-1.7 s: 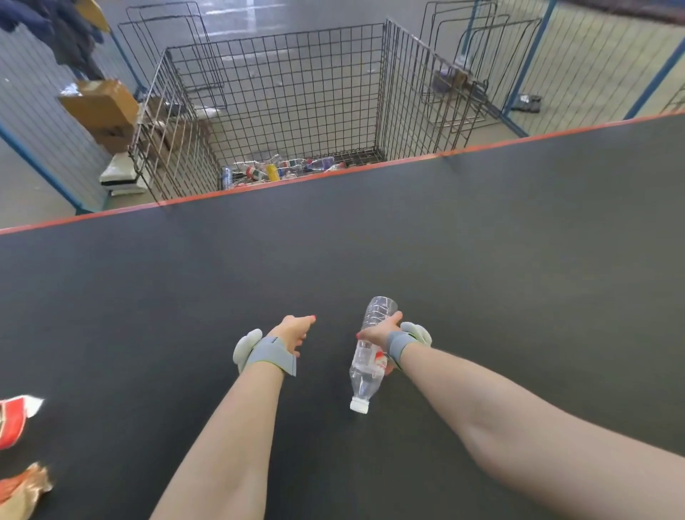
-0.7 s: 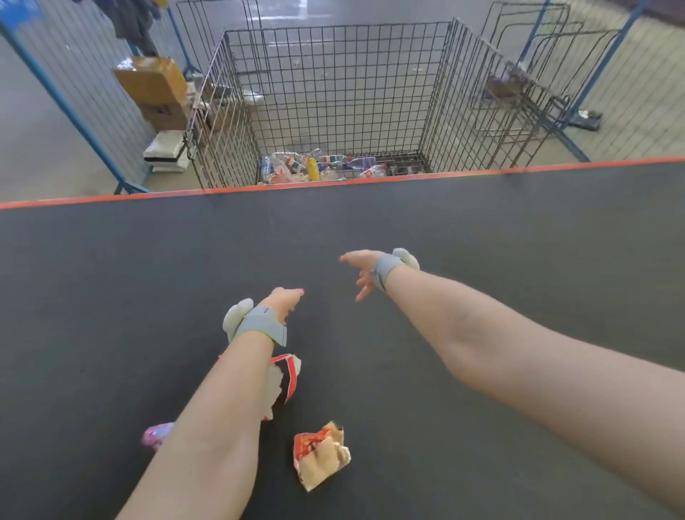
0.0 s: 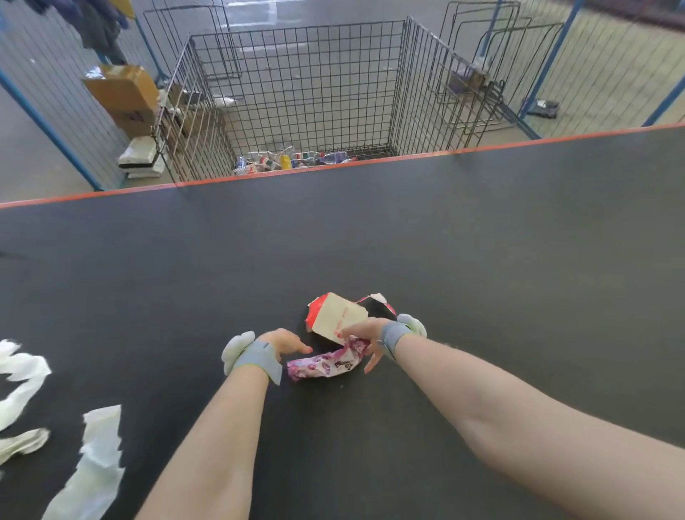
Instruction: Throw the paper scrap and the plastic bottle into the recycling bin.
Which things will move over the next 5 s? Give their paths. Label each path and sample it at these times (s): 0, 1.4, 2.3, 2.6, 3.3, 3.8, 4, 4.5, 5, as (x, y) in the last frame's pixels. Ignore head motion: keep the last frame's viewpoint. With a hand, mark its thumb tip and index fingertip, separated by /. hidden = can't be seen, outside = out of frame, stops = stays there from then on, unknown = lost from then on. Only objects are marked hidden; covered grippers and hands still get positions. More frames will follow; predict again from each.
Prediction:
smooth clear bottle with white cap: hidden hidden (87, 365) (87, 365) (245, 237) hidden hidden hidden hidden
left hand: (311, 350)/(297, 341) (283, 387)/(277, 343) (213, 359)/(194, 321) (184, 369)/(174, 327) (257, 228)/(258, 244) (277, 163)/(271, 178) (285, 191)/(279, 208) (293, 260)/(280, 273) (266, 346)/(260, 334)
right hand: (341, 333)/(355, 338) (338, 364)/(341, 315) (262, 332)/(265, 298) (269, 319)/(284, 294) (296, 245)/(315, 226) (294, 173)/(313, 161) (297, 188)/(317, 177) (323, 251)/(346, 236) (297, 379)/(312, 327)

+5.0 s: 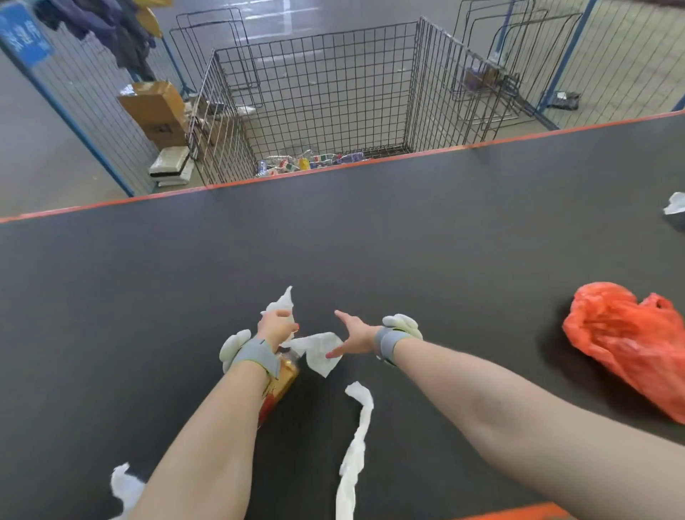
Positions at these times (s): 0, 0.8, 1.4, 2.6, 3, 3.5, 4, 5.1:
amber bottle with red label: (277, 386) (372, 312) (319, 127) hidden hidden hidden hidden hidden
left hand: (296, 327)/(290, 317) (314, 299)/(313, 302) (297, 193)/(297, 202) (275, 308)/(269, 314) (261, 342)/(254, 344) (263, 354)/(255, 355) (248, 361)/(241, 364) (222, 368)/(205, 349)
right hand: (327, 356)/(338, 311) (360, 318)/(375, 303) (315, 113)/(331, 137) (332, 299)/(347, 285) (311, 379)/(302, 345) (336, 364)/(332, 323) (311, 386)/(306, 346) (273, 378)/(264, 340)

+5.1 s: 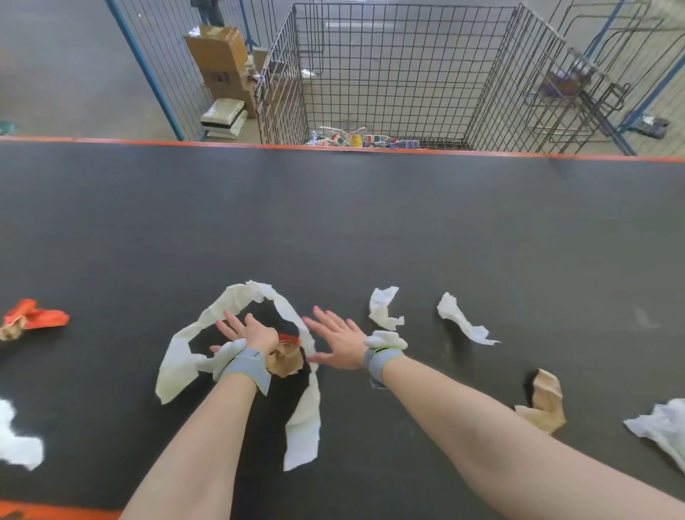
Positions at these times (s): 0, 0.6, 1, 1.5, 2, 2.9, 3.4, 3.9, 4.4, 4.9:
clear ribbed bottle with red and white label: hidden (28, 368) (28, 368) (175, 382) (289, 273) (394, 76) hidden hidden hidden hidden
left hand: (259, 334)/(245, 311) (281, 326)/(261, 310) (266, 353)/(232, 319) (228, 373)/(211, 331) (310, 315)/(291, 315) (370, 128)/(350, 145) (363, 159)/(333, 170) (333, 235)/(308, 235) (333, 300)/(311, 289) (347, 311)/(323, 293)
right hand: (310, 357)/(305, 315) (340, 332)/(347, 300) (330, 354)/(332, 316) (319, 350)/(321, 311) (348, 314)/(354, 280) (375, 155)/(392, 131) (370, 174)/(388, 149) (375, 244)/(393, 217) (400, 314)/(412, 281) (402, 317)/(411, 282)

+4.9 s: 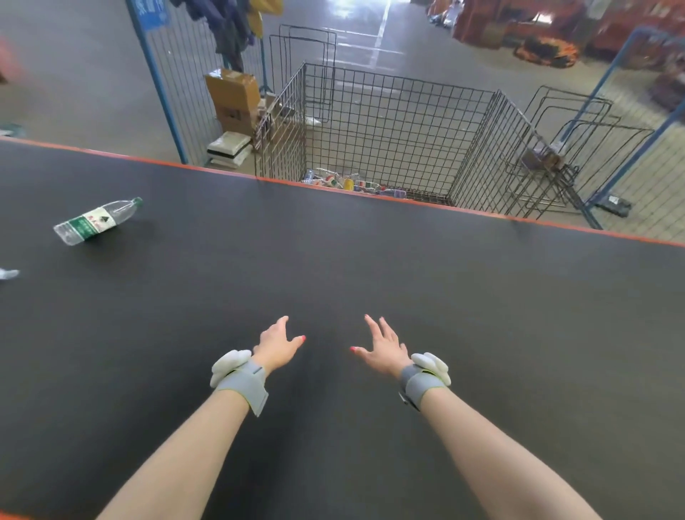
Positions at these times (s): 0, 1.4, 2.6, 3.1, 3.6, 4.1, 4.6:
clear bottle with green label and cap: (97, 221) (97, 221) (364, 97) hidden hidden hidden hidden
left hand: (302, 335)/(284, 316) (255, 232)/(234, 209) (352, 179)/(331, 183) (341, 212)/(313, 206) (306, 287)/(292, 279) (288, 314)/(279, 305) (304, 318)/(295, 310)
right hand: (352, 346)/(366, 315) (319, 254)/(331, 238) (355, 214)/(374, 196) (357, 215)/(377, 194) (342, 294)/(361, 269) (316, 368)/(326, 334) (337, 363)/(361, 325)

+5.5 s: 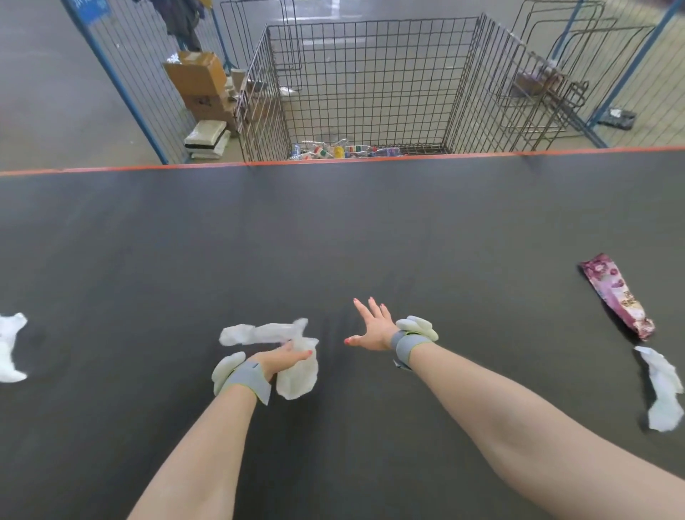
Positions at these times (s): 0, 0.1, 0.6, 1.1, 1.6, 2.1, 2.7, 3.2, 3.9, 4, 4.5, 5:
small bottle with pale blue label: hidden hidden hidden hidden hidden hidden (80, 425) (217, 418) (365, 412) (366, 381) (383, 244) hidden
left hand: (310, 351)/(299, 342) (321, 341)/(301, 327) (297, 317)/(273, 303) (260, 337)/(219, 317) (308, 314)/(293, 301) (300, 302)/(279, 288) (279, 319)/(253, 304) (266, 329)/(243, 317) (294, 322)/(283, 314) (301, 316)/(290, 310) (321, 247)/(311, 246) (324, 221)/(315, 221)
right hand: (346, 339)/(357, 299) (347, 337)/(359, 297) (340, 322)/(351, 281) (326, 333)/(335, 291) (339, 319)/(350, 279) (343, 309)/(355, 269) (333, 317)/(343, 276) (330, 342)/(337, 288) (386, 405)/(352, 384) (386, 383)/(362, 357) (371, 237)/(390, 247) (345, 173)/(364, 178)

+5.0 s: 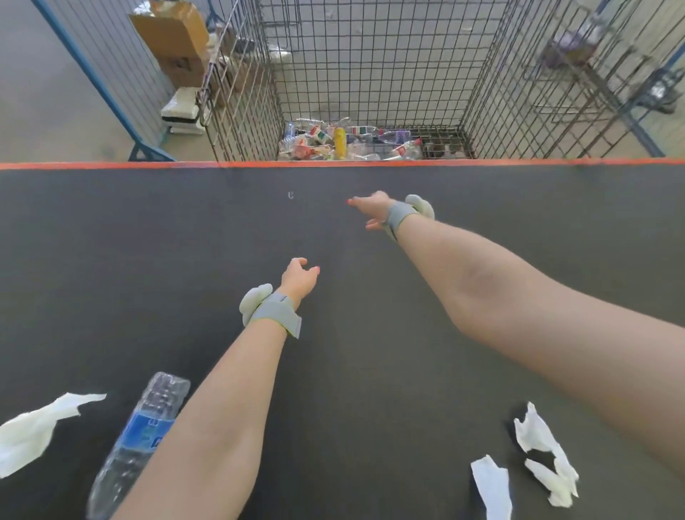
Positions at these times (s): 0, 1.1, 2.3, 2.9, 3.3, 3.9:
clear bottle with blue label and cap: (141, 440) (370, 361) (584, 211) stops
left hand: (316, 268)/(304, 262) (375, 324)/(333, 326) (349, 235)/(323, 247) (375, 365)/(337, 358) (359, 386)/(319, 369) (346, 384)/(306, 364)
right hand: (347, 200)/(371, 203) (447, 324)/(471, 318) (406, 237)/(435, 226) (431, 389)/(459, 355) (431, 408)/(461, 361) (424, 414)/(456, 360)

